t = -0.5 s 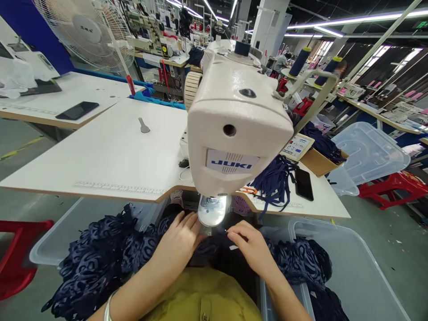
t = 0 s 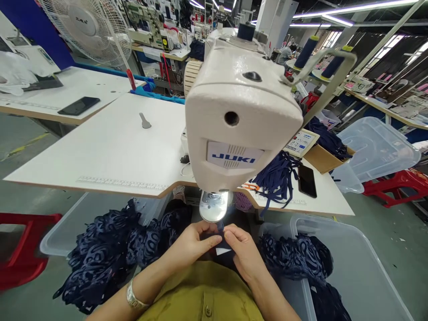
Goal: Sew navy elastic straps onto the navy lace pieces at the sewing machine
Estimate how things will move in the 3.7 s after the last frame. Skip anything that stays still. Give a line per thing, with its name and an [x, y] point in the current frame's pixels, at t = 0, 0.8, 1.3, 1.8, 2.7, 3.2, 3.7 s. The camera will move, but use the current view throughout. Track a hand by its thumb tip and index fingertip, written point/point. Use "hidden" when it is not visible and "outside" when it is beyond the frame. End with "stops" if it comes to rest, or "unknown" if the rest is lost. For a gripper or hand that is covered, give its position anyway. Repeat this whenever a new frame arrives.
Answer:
navy lace piece: [217, 250] [217, 248] [215, 245] [213, 243] [210, 208] [208, 206] [207, 204]
left hand: [222, 236]/[220, 236] [217, 242]/[223, 240] [217, 243]/[219, 245] [221, 248]/[219, 251] [212, 222]/[223, 213] [218, 218]/[221, 205] [218, 218]/[223, 204]
right hand: [226, 232]/[222, 234] [228, 238]/[227, 239] [225, 243]/[226, 249] [226, 239]/[227, 241] [226, 192]/[224, 191] [225, 187]/[215, 183] [224, 186]/[213, 182]

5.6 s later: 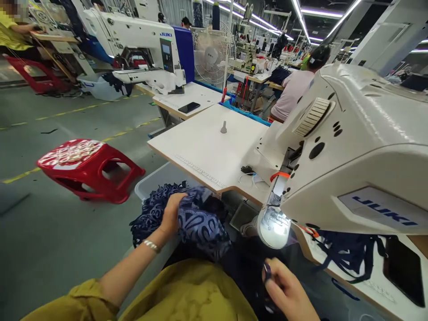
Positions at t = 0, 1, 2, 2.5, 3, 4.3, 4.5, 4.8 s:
navy lace piece: [203, 225] outside hidden hidden hidden hidden hidden hidden
navy lace piece: hidden hidden [250, 252] [273, 268] [274, 235] [275, 232] [274, 230] [273, 229]
right hand: [263, 280]/[265, 282] outside [273, 272]/[270, 251] [289, 263]/[283, 263] [294, 230]/[293, 230] [294, 223]/[285, 230] [293, 223]/[285, 229] [292, 222]/[282, 227]

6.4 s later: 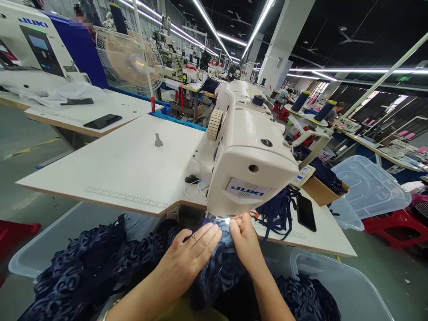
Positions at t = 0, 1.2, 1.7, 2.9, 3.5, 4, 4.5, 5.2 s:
navy lace piece: [219, 259] [222, 249] [224, 250] [215, 255] [219, 242] [220, 235] stops
navy elastic strap: hidden hidden hidden [241, 218] [239, 218] [232, 219] hidden hidden
left hand: [206, 250]/[222, 238] [195, 244]/[220, 228] [204, 244]/[223, 232] [205, 256]/[224, 246] [211, 255]/[225, 244] [218, 248]/[229, 240] [225, 241]/[228, 228] [225, 240]/[226, 227]
right hand: [232, 221]/[232, 222] [240, 215]/[237, 218] [266, 192]/[266, 195] [230, 222]/[228, 215] [229, 222]/[228, 217] [233, 215]/[229, 216] [227, 208]/[218, 201] [225, 206]/[219, 195]

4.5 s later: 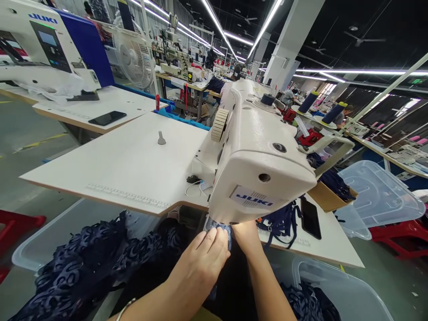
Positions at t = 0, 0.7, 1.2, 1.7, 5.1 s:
left hand: [226, 248]/[230, 234] [226, 246]/[228, 233] [224, 249]/[225, 233] [224, 251]/[229, 237] [98, 247]/[117, 252]

